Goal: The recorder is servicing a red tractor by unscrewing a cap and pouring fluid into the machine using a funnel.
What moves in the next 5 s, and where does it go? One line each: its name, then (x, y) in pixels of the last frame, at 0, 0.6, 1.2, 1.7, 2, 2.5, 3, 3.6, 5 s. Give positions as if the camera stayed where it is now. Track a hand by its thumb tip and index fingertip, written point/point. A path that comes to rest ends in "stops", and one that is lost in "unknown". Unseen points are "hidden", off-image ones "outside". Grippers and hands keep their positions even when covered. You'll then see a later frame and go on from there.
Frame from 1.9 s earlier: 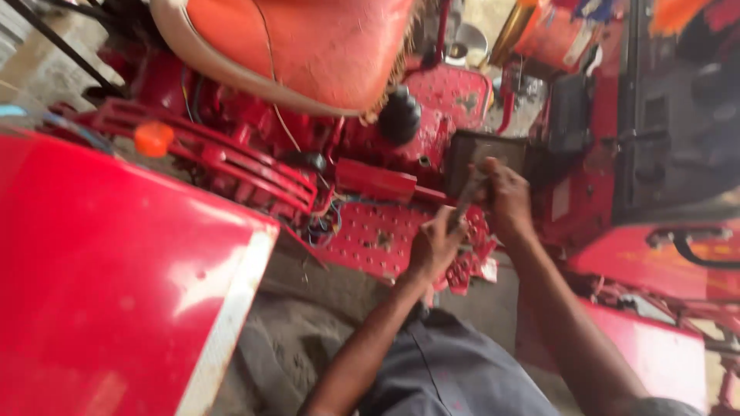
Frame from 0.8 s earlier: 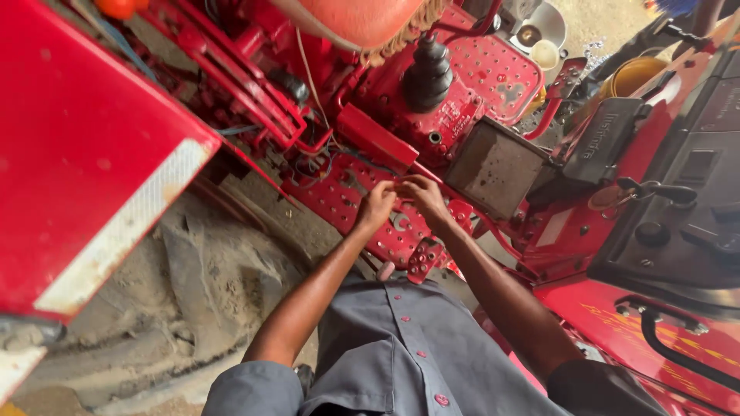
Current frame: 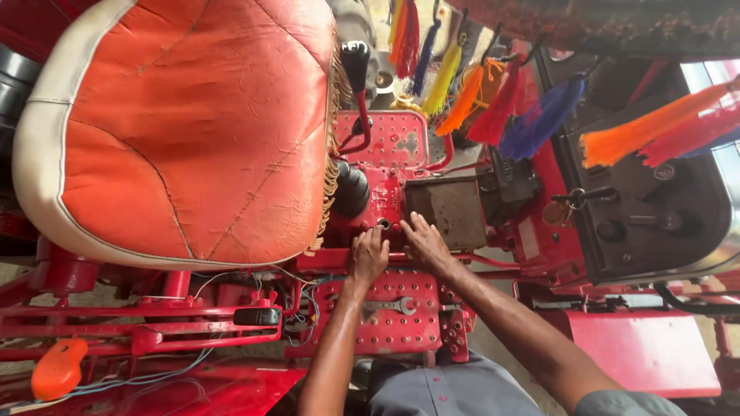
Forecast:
left hand: (387, 243)/(381, 226) (394, 248)/(388, 238) (381, 246)/(374, 231) (382, 248)/(376, 226) (384, 244)/(377, 225) (391, 255)/(380, 225) (383, 244)/(374, 218) (385, 244)/(373, 217) (373, 210)/(378, 206)
right hand: (408, 250)/(403, 220) (419, 257)/(412, 229) (406, 251)/(402, 236) (409, 254)/(409, 245) (412, 249)/(408, 238) (410, 248)/(409, 239) (409, 246)/(405, 238) (408, 245)/(403, 237) (452, 106)/(444, 104)

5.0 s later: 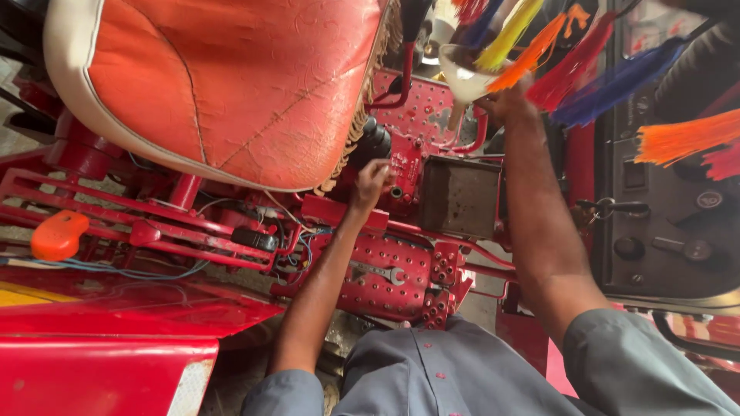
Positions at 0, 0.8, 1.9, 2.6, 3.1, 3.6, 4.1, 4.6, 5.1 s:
white plastic funnel: (465, 79) (408, 155) (409, 142) (403, 136) (405, 137) (408, 136) stops
left hand: (385, 167)/(391, 164) (368, 156)/(375, 140) (374, 144)/(382, 137) (373, 142)/(376, 132) (375, 140)/(379, 131) (378, 138)/(380, 128) stops
right hand: (499, 67)/(490, 65) (440, 148)/(433, 135) (441, 132)/(431, 126) (434, 130)/(422, 128) (438, 134)/(426, 133) stops

